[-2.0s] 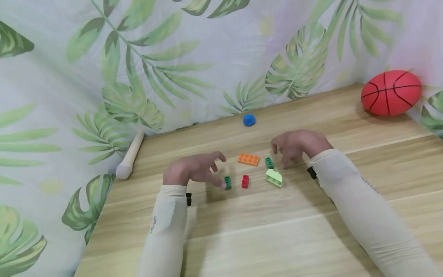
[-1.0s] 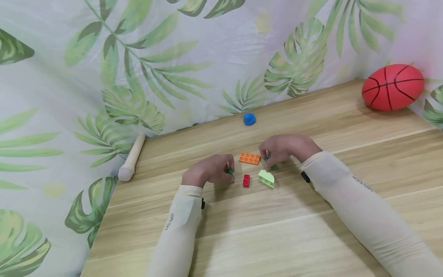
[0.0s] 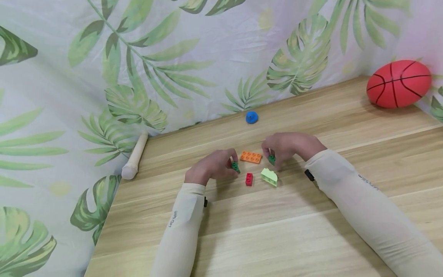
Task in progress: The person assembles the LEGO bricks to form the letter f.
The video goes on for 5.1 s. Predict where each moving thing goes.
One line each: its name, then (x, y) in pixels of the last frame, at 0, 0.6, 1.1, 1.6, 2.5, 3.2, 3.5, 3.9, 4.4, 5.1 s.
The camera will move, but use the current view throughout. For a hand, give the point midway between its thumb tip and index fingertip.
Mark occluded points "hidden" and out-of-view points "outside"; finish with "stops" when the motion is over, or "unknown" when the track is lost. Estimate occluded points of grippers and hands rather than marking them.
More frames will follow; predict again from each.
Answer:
small dark green LEGO brick: (236, 167) (236, 167) (238, 167) (236, 163) hidden (246, 167) hidden hidden hidden hidden
small dark green LEGO brick: (272, 159) (271, 159) (268, 157) (264, 154) (246, 157) (247, 158) (246, 159) (246, 160) stops
right hand: (264, 164) (265, 162) (262, 160) (257, 158) (238, 162) (240, 162) (239, 164) (237, 166) (240, 168) (238, 171)

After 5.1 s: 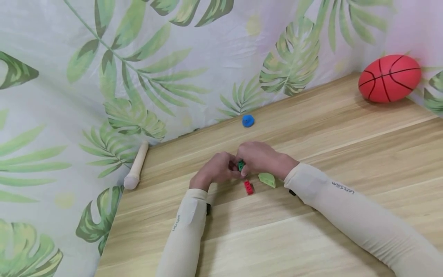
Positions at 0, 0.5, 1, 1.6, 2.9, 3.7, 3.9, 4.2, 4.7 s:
right hand: (234, 174) (237, 170) (240, 165) (246, 161) (252, 156) (252, 159) (252, 159) (252, 160) (244, 155)

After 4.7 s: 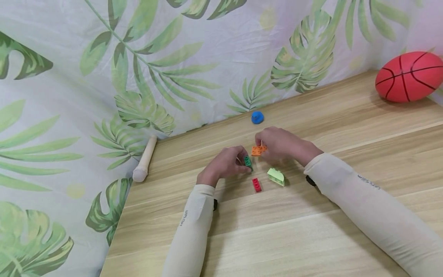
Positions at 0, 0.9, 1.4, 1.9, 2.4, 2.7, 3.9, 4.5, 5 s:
flat orange LEGO plate: (260, 150) (250, 156) (252, 154) (252, 153) (253, 152) (253, 152) (253, 151) (251, 154) (249, 154)
small red LEGO brick: (257, 185) (257, 185) (257, 185) (257, 185) (257, 185) (257, 185) (255, 179) (252, 143) (249, 147)
left hand: (240, 166) (241, 162) (241, 158) (239, 156) stops
right hand: (253, 152) (242, 160) (244, 157) (245, 155) (246, 154) (249, 156) (248, 183) (244, 149) (240, 152)

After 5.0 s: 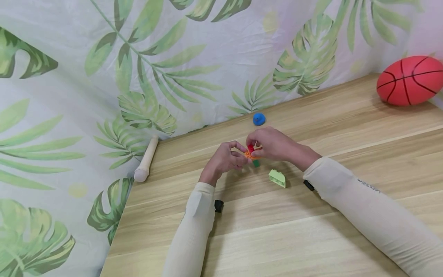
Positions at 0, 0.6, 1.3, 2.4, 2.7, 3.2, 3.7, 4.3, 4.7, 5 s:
small red LEGO brick: (251, 148) (252, 151) (253, 152) (250, 151) (250, 152) (251, 153) (253, 156) stops
light green sloped LEGO brick: (278, 178) (278, 178) (278, 178) (271, 177) (271, 177) (265, 161) (255, 146) stops
right hand: (242, 153) (244, 155) (246, 153) (262, 180) (263, 180) (257, 160) (245, 148) stops

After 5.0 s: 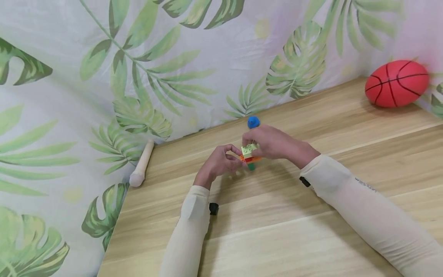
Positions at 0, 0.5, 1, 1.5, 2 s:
right hand: (241, 153) (249, 154) (251, 157) (254, 161) (256, 163)

